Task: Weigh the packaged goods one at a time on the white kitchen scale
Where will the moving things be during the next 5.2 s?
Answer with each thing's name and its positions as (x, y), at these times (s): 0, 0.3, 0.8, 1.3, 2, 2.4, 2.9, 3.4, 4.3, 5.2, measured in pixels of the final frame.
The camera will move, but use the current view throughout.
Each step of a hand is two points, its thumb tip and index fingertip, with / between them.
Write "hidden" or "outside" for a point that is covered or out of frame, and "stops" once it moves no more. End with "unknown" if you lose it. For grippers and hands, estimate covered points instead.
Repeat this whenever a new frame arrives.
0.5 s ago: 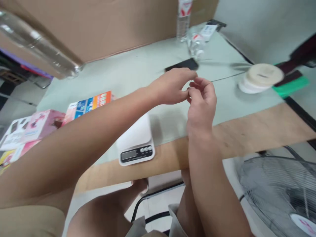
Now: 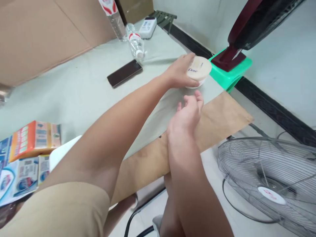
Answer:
round cream Dove jar: (161, 86) (164, 82) (3, 211) outside (109, 122) (209, 75) (211, 83) stops
blue and white soap box: (17, 180) (17, 180) (17, 180) (17, 180) (17, 180) (17, 180) (17, 180) (17, 180) outside (60, 163)
right hand: (186, 99)/(194, 92) (170, 101)/(178, 92) (60, 188)/(63, 172) (75, 180)/(71, 156) (156, 114)/(151, 101) (188, 102)/(198, 93) (199, 99)/(199, 93) (96, 140)/(111, 161) outside (55, 166)/(62, 163)

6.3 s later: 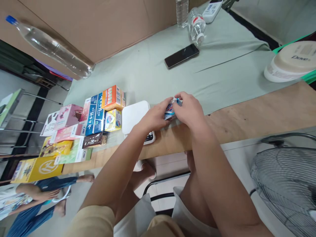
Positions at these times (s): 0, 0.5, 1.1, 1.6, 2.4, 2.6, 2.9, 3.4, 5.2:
yellow and white soap box: (113, 120) (113, 120) (113, 120) (113, 120) (104, 123) (118, 118) (126, 119) (134, 115) (183, 103)
left hand: (168, 121)/(174, 99) (179, 125)/(182, 113) (177, 122)/(163, 97) (118, 138)/(114, 126) (116, 145)/(108, 132) (125, 143)/(124, 128) (124, 134)/(122, 122) (137, 130)/(135, 115) (186, 125)/(176, 104)
right hand: (175, 103)/(173, 98) (174, 99)/(175, 91) (183, 86)/(181, 81) (117, 128)/(112, 123) (107, 132)/(106, 128) (122, 124)/(122, 122) (136, 121)/(136, 115) (137, 118)/(143, 109) (194, 101)/(189, 97)

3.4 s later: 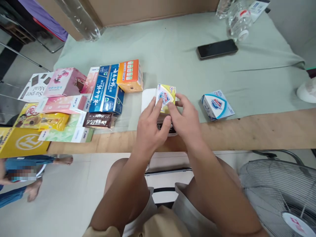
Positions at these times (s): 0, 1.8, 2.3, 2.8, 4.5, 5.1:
yellow and white soap box: (166, 98) (221, 98) (222, 97) stops
orange soap pack: (130, 75) (130, 75) (130, 75) (130, 75) (125, 70) (156, 91)
left hand: (169, 117)/(164, 99) (222, 122)/(208, 98) (212, 115)/(209, 100) (214, 115)/(212, 103) (118, 83)/(122, 65) (148, 88)/(142, 81)
right hand: (168, 103)/(172, 94) (232, 98)/(224, 93) (234, 98)/(223, 89) (243, 96)/(232, 86) (138, 77)/(131, 84) (184, 96)/(177, 97)

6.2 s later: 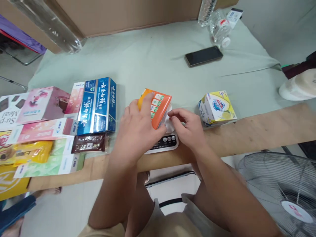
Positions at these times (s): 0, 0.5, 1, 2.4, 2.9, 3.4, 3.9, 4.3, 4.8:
orange soap pack: (156, 107) (171, 97) outside hidden hidden (295, 121) stops
left hand: (160, 123)/(153, 95) (182, 112)/(162, 78) outside unknown
right hand: (173, 118)/(166, 117) (194, 112)/(188, 110) outside unknown

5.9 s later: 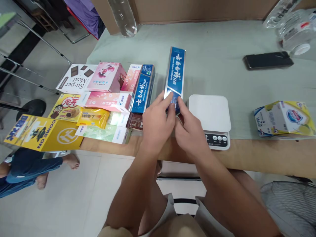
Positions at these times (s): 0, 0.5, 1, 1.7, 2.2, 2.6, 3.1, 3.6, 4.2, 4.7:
blue toothpaste box: (175, 78) (221, 95) (226, 103) (224, 104) (223, 104) (228, 104) (266, 100) (249, 113) (239, 113) (230, 114)
white kitchen scale: (210, 120) (210, 120) (210, 120) (210, 120) (210, 120) (210, 120) (210, 120) (208, 118) (206, 117) (198, 119)
left hand: (172, 103)/(178, 95) (219, 118)/(220, 114) (203, 121)/(206, 115) (215, 125)/(209, 112) (218, 125)/(212, 114) (224, 128)/(221, 115) (235, 128)/(229, 111) (202, 111)/(192, 101) (201, 112)/(191, 103) (192, 114)/(181, 104)
right hand: (173, 116)/(172, 95) (222, 131)/(218, 116) (247, 134)/(247, 118) (238, 131)/(234, 111) (236, 130)/(230, 109) (230, 134)/(231, 107) (266, 137)/(278, 110) (255, 135)/(258, 116) (242, 134)/(245, 117) (230, 138)/(232, 117)

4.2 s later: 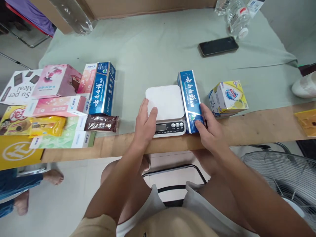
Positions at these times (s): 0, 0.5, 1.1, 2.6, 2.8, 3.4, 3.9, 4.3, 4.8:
blue toothpaste box: (191, 101) (183, 103) (192, 98) (209, 94) (212, 94) (206, 99) stops
blue toothpaste box: (102, 88) (102, 88) (102, 88) (102, 88) (102, 88) (102, 88) (102, 87) (109, 89) (118, 81)
white kitchen scale: (165, 110) (158, 112) stops
left hand: (156, 106)/(150, 98) (147, 109)/(141, 101) (155, 117)/(146, 100) (225, 140)/(215, 116) (230, 142)/(219, 116) (194, 142)/(197, 126) (112, 107)/(115, 108) (117, 111)/(122, 105) (112, 99)/(119, 96)
right hand: (194, 120)/(197, 104) (184, 125)/(186, 105) (190, 124)/(191, 108) (236, 103)/(243, 91) (238, 103)/(247, 89) (208, 124)/(214, 106) (119, 117)/(112, 106) (113, 110)/(116, 104) (115, 104)/(111, 101)

